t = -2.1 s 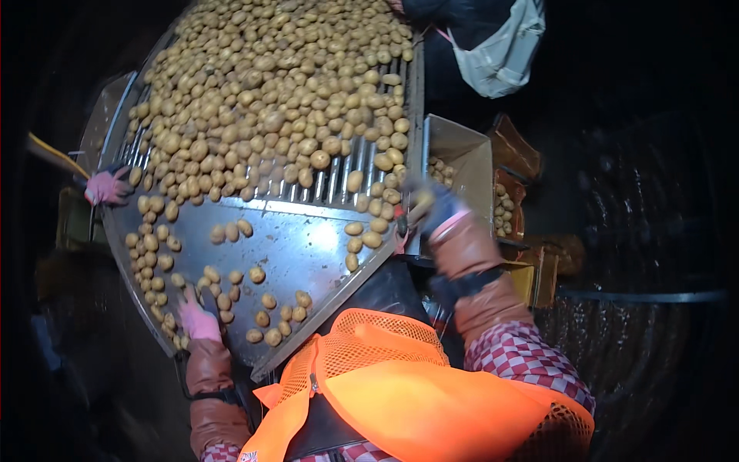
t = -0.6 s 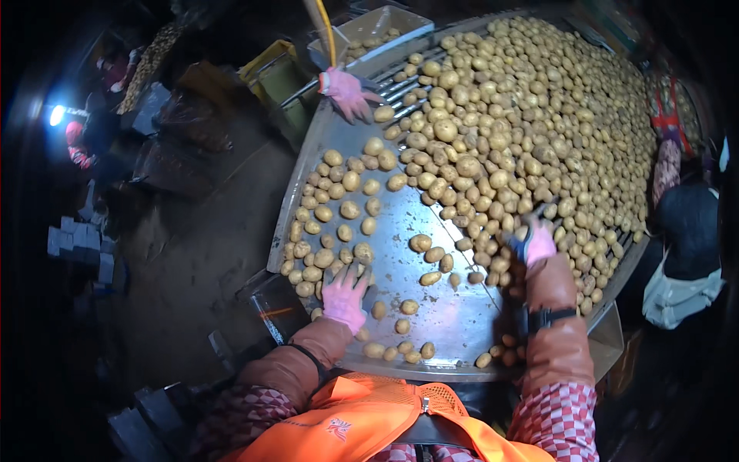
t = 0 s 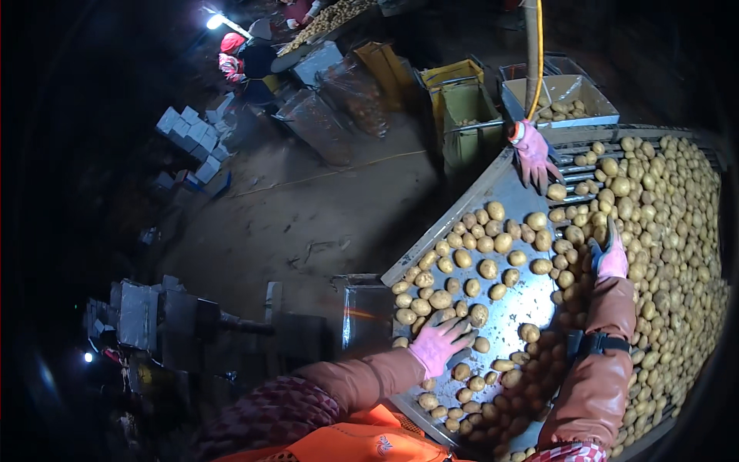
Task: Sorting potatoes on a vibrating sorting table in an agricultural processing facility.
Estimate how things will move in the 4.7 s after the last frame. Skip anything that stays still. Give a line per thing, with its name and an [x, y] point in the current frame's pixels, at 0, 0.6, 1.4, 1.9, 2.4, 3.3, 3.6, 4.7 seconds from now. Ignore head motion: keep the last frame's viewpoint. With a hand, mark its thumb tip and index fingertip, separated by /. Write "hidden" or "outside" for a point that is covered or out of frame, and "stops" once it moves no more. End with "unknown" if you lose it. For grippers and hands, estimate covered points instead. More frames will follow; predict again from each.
large pale round potato: hidden hidden [567, 327] [531, 411] [534, 431] outside hidden hidden
left hand: [449, 357]/[474, 331] [450, 358]/[471, 328] [451, 349]/[475, 323] [451, 347]/[474, 327] [459, 351]/[470, 333] [445, 332]/[467, 319] [464, 348]/[477, 330] [517, 354]/[537, 352]
right hand: [592, 243]/[610, 217] [557, 326]/[562, 311] [548, 356]/[563, 317] [555, 393]/[538, 384] [549, 431]/[559, 409] outside unknown

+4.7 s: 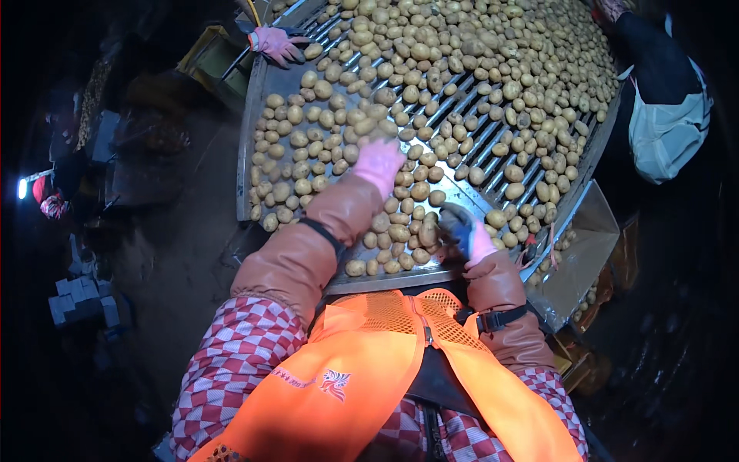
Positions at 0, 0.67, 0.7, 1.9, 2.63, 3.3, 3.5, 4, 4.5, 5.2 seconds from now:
round yellow potato: hidden [464, 213] [475, 215] [564, 232] hidden hidden hidden hidden hidden hidden
tan potato: hidden hidden hidden hidden hidden [445, 227] [522, 226] hidden hidden hidden
left hand: [383, 176]/[399, 162] [388, 139]/[378, 118] [396, 150]/[388, 127] [325, 222]/[323, 209] [337, 192]/[346, 170] [379, 158]/[383, 148] [351, 141]/[348, 134] [373, 116]/[379, 102] [389, 130]/[392, 115] [419, 175]/[424, 170]
right hand: [446, 214]/[439, 207] [480, 196]/[450, 197] [490, 195]/[458, 197] [578, 241]/[567, 220] [442, 224]/[445, 211] [451, 210]/[437, 211] [525, 216]/[511, 208] [510, 203]/[495, 189] [458, 157]/[475, 140] [444, 182]/[423, 176]

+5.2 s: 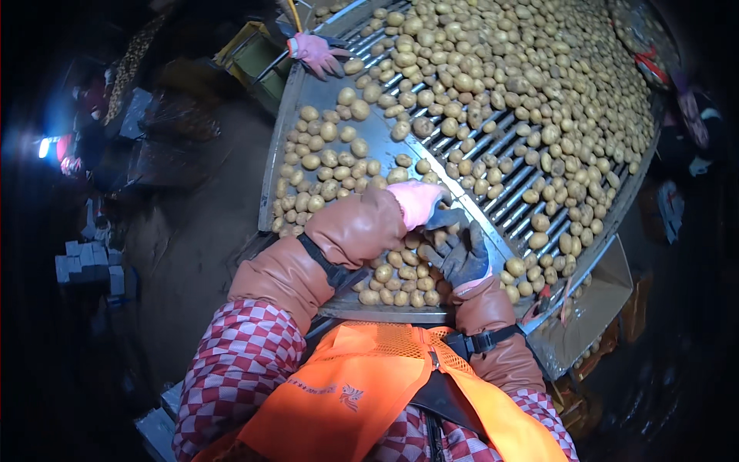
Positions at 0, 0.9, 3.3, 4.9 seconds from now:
left hand: [443, 215]/[448, 208] [388, 154]/[389, 144] [398, 268]/[400, 244] [339, 174]/[340, 170]
right hand: [467, 226]/[446, 215] [464, 228]/[444, 234] [550, 387]/[549, 371] [414, 245]/[417, 230]

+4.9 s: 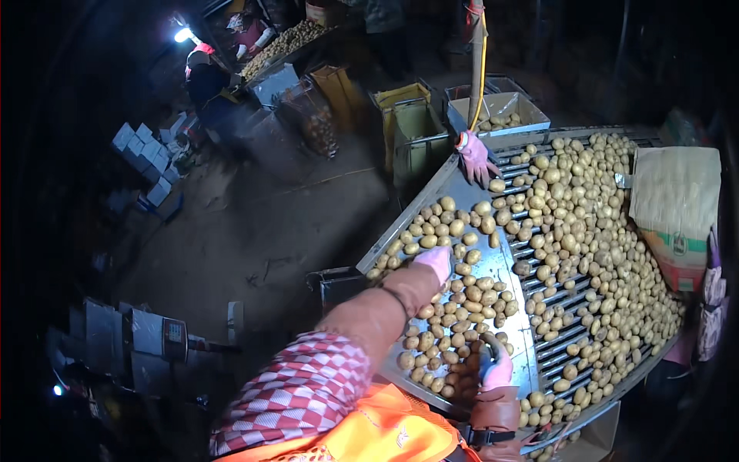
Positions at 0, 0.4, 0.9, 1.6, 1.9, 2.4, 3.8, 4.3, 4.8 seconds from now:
left hand: [452, 263]/[452, 259] [459, 296]/[465, 280] [452, 309]/[458, 292] [420, 337]/[426, 323] [431, 341]/[445, 328] [433, 345]/[454, 341] [465, 306]/[472, 279] [443, 306]/[448, 277] [457, 332]/[459, 301]
right hand: [479, 348]/[485, 338] [500, 349]/[490, 340] outside/[594, 458] [521, 389]/[516, 382] [475, 381]/[492, 371] [482, 376]/[482, 367] [544, 407]/[541, 397] outside outside

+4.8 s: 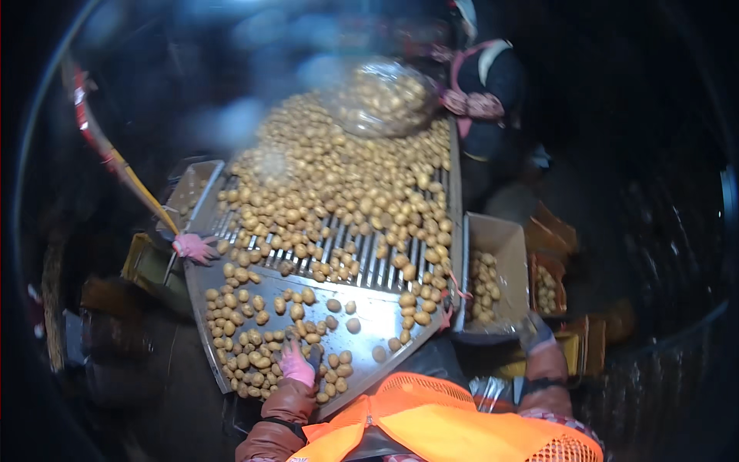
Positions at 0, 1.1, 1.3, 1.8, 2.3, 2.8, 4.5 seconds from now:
left hand: [315, 348]/[289, 336] [310, 371]/[303, 360] [281, 385]/[278, 374] [220, 305]/[211, 294] [288, 378]/[283, 358] [281, 388]/[277, 377] [271, 351]/[269, 330]
right hand: [521, 319]/[519, 310] [383, 295]/[378, 292] [363, 274]/[363, 266] [333, 336]/[327, 325] [350, 322]/[351, 318] [367, 312]/[367, 301] [354, 313]/[343, 320]

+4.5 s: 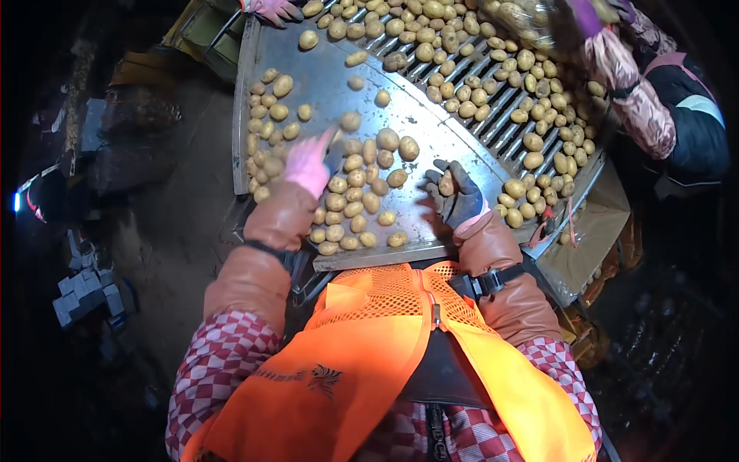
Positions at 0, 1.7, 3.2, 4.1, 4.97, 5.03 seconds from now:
small oblong potato: [447, 184] [552, 314] hidden hidden hidden hidden
left hand: [324, 155]/[334, 127] [331, 141]/[334, 123] [278, 203]/[283, 185] [284, 89]/[283, 74] [385, 173]/[391, 156] [397, 167]/[401, 149]
right hand: [457, 167]/[434, 163] [551, 314]/[551, 305] [455, 191]/[457, 178] [452, 189]/[446, 185] [431, 170]/[414, 171] [432, 171]/[414, 166]

